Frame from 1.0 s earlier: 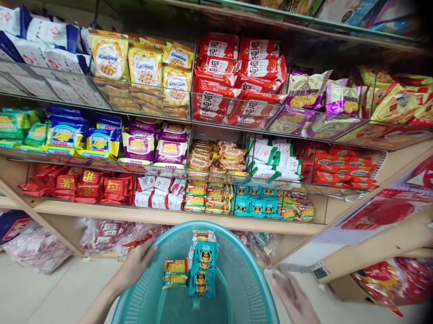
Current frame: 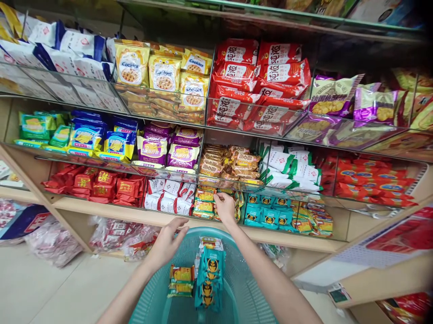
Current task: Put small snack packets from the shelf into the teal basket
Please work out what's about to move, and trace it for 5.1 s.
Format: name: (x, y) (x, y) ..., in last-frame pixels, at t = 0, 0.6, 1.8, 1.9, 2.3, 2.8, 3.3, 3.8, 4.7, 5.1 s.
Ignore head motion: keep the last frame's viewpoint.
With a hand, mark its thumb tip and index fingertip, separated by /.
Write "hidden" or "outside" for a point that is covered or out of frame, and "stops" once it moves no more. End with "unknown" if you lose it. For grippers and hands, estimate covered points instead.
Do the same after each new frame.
small yellow-orange snack packet with green edge: hidden (213, 198) (190, 251) (190, 255) (185, 261) (190, 271) (185, 272) stops
left hand: (188, 227)/(190, 222) (203, 222)/(206, 220) (189, 260)/(194, 236) (189, 264)/(193, 240) (188, 273)/(191, 252) (186, 280)/(192, 268) (196, 242)/(198, 236) (206, 202)/(215, 196) (157, 272)/(158, 255) (157, 273)/(158, 254)
right hand: (215, 194)/(213, 198) (220, 196)/(219, 200) (199, 243)/(198, 250) (198, 245)/(198, 253) (205, 253)/(204, 256) (263, 283)/(258, 275) (274, 301)/(265, 294) (263, 289)/(255, 282) (213, 196)/(214, 188) (212, 195)/(213, 190)

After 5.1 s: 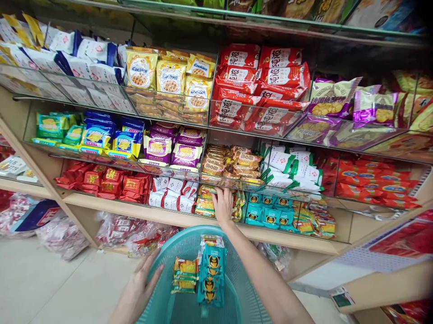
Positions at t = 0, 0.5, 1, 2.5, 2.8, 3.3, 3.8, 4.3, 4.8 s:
small yellow-orange snack packet with green edge: (221, 200) (204, 209) (180, 260) (187, 256) stops
left hand: (160, 266)/(161, 249) (161, 268)/(162, 248) (161, 270)/(162, 250) (160, 269)/(161, 250) (160, 269)/(160, 249) (160, 269)/(161, 250) (160, 271)/(160, 250) (160, 270)/(161, 249) (179, 258)/(184, 247)
right hand: (214, 194)/(215, 189) (208, 215)/(209, 208) (184, 265)/(188, 256) (182, 262)/(188, 248) (208, 215)/(208, 210) (218, 211)/(217, 203) (208, 209)/(207, 200) (207, 208)/(206, 200) (207, 208)/(207, 204)

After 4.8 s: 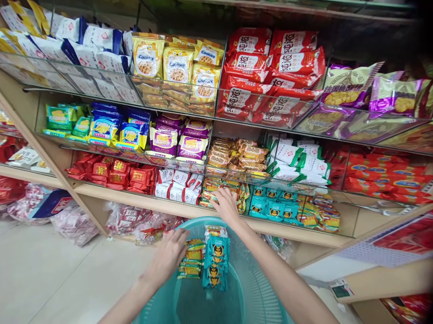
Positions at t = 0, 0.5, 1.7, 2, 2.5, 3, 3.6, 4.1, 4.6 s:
small yellow-orange snack packet with green edge: (215, 197) (222, 201) (221, 209) (220, 210) (197, 231) (192, 236) (195, 239) stops
left hand: (184, 245)/(189, 236) (195, 249)/(197, 241) (193, 255)/(199, 239) (192, 252)/(198, 238) (180, 235)/(183, 219) (182, 249)/(195, 229) (189, 244)/(196, 228) (190, 242)/(196, 230) (181, 240)/(183, 227)
right hand: (212, 199)/(212, 196) (222, 203)/(222, 199) (222, 212)/(221, 208) (221, 214)/(220, 209) (194, 234)/(198, 230) (189, 247)/(188, 239) (198, 229)/(196, 225) (222, 188)/(220, 190) (223, 186)/(220, 189)

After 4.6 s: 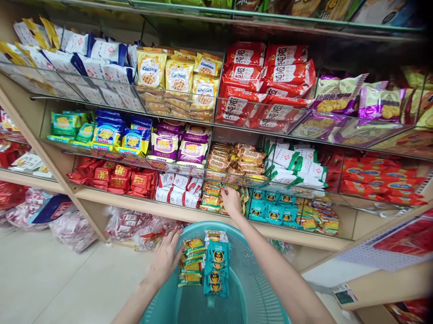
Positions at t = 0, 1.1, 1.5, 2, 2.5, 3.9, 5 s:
small yellow-orange snack packet with green edge: (224, 193) (194, 232) (191, 238) (196, 239) stops
left hand: (181, 244)/(184, 231) (185, 245)/(185, 225) (185, 246)/(185, 233) (191, 246)/(190, 237) (191, 244)/(190, 235) (189, 246)/(190, 238) (188, 247)/(190, 240)
right hand: (223, 190)/(220, 193) (205, 226)/(203, 231) (203, 230)/(201, 234) (205, 222)/(203, 225) (223, 189)/(219, 191) (210, 201)/(209, 198) (209, 201)/(208, 197)

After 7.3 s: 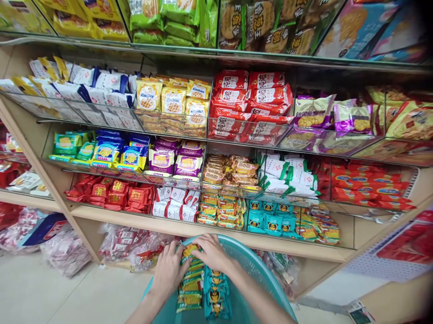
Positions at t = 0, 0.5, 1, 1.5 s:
left hand: (187, 256)/(185, 248) (190, 253)/(189, 241) stops
right hand: (192, 251)/(190, 247) (195, 253)/(194, 249) (197, 252)/(195, 248) (204, 255)/(201, 249)

